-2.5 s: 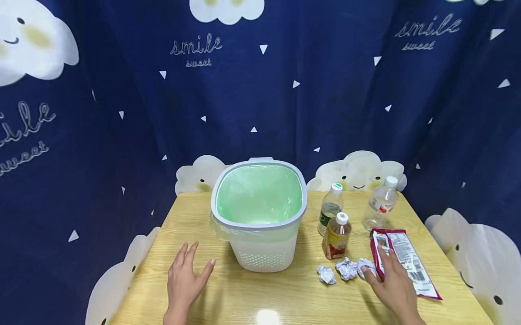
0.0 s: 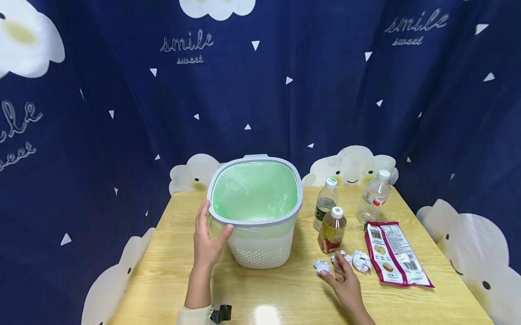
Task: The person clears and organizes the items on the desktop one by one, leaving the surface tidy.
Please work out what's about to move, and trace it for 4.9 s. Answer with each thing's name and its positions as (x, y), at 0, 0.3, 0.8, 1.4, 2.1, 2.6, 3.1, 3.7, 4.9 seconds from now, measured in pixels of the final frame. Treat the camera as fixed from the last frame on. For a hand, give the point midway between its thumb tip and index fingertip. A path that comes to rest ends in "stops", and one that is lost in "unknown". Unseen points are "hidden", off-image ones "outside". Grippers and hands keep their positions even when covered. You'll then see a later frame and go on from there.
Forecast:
crumpled white paper ball: (322, 267) (322, 267) (322, 267) (322, 266) (322, 267) (323, 258) (320, 251) (321, 233) (326, 197)
right hand: (332, 261) (330, 260) (326, 261) (325, 265) (324, 266) (325, 258) (322, 250) (323, 233) (329, 197)

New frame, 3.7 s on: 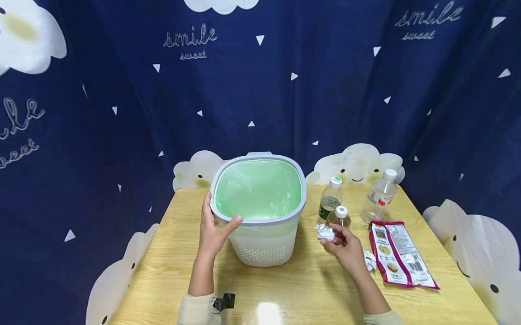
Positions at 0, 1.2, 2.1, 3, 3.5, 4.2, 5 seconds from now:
crumpled white paper ball: (325, 233) (331, 198) (315, 178) (293, 158) (274, 149) (259, 153) hidden
right hand: (327, 233) (333, 197) (319, 180) (296, 161) (279, 152) (264, 156) (266, 159)

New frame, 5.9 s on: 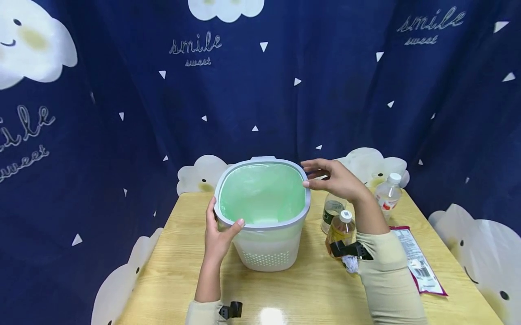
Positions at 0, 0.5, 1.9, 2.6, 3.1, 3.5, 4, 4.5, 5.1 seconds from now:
right hand: (304, 174) (319, 188) (345, 220) (352, 231) (363, 242) (370, 248) (377, 257) (380, 260) (378, 262)

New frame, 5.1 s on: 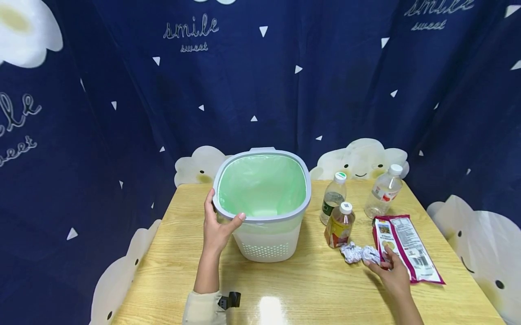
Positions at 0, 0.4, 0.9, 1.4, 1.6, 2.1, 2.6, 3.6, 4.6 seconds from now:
crumpled white paper ball: (370, 255) (370, 256) (369, 257) (370, 259) (371, 259) (374, 253) (372, 246) (360, 223) (341, 202)
right hand: (377, 253) (375, 256) (371, 257) (372, 260) (373, 259) (377, 252) (374, 245) (362, 223) (343, 202)

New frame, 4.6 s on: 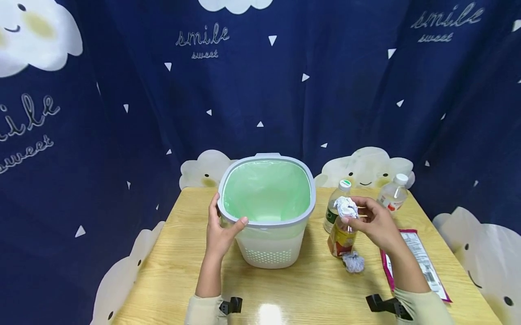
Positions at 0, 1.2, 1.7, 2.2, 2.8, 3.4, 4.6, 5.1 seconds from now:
crumpled white paper ball: (346, 209) (323, 183) (312, 171) (302, 164) (286, 161) (273, 159) (269, 217) (269, 217)
right hand: (348, 209) (325, 186) (315, 175) (304, 168) (290, 163) (277, 161) (290, 157) (306, 163)

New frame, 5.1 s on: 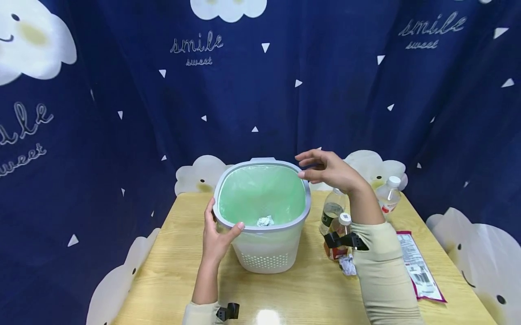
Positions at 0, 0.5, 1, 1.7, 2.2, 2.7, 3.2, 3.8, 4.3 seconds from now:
right hand: (299, 166) (311, 181) (325, 197) (334, 217) (340, 228) (348, 235) (357, 243) (361, 248) (362, 250)

